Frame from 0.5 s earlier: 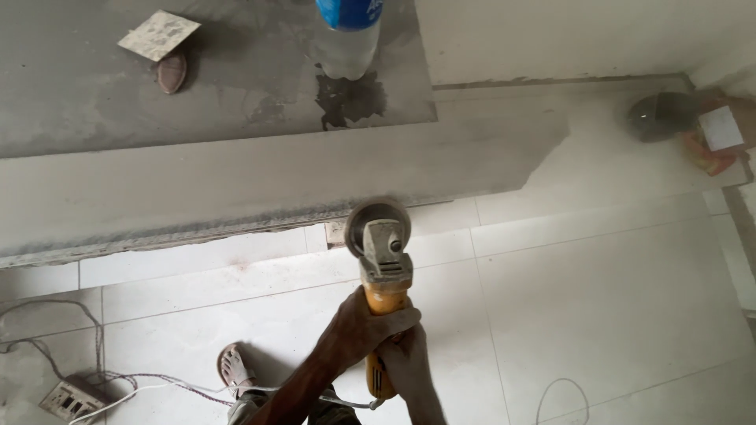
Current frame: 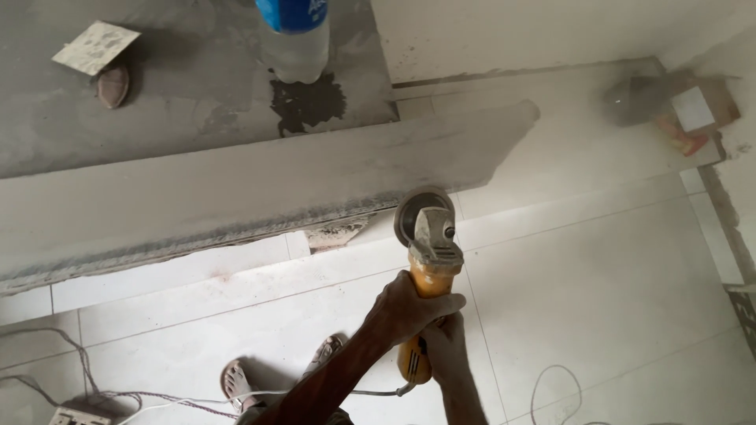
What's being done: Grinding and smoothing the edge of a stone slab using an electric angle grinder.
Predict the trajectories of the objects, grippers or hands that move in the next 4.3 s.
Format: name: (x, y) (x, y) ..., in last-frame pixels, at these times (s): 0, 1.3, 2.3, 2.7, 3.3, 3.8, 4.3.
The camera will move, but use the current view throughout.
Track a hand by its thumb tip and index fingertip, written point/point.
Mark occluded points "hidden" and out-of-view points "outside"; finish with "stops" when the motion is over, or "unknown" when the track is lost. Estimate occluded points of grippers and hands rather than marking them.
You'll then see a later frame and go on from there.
yellow electric angle grinder: (432, 262) (390, 274) (361, 261) (358, 263) (287, 281) (363, 247) (422, 232)
left hand: (459, 304)/(434, 294) (418, 314)/(400, 302) (384, 304)/(378, 293) (375, 300)/(370, 291) (329, 320)/(322, 304) (382, 289)/(365, 261) (430, 273)/(405, 247)
right hand: (418, 318)/(414, 304) (382, 333)/(381, 315) (361, 325)/(363, 306) (358, 317)/(364, 291) (283, 328)/(312, 279) (361, 282)/(359, 272) (407, 266)/(389, 262)

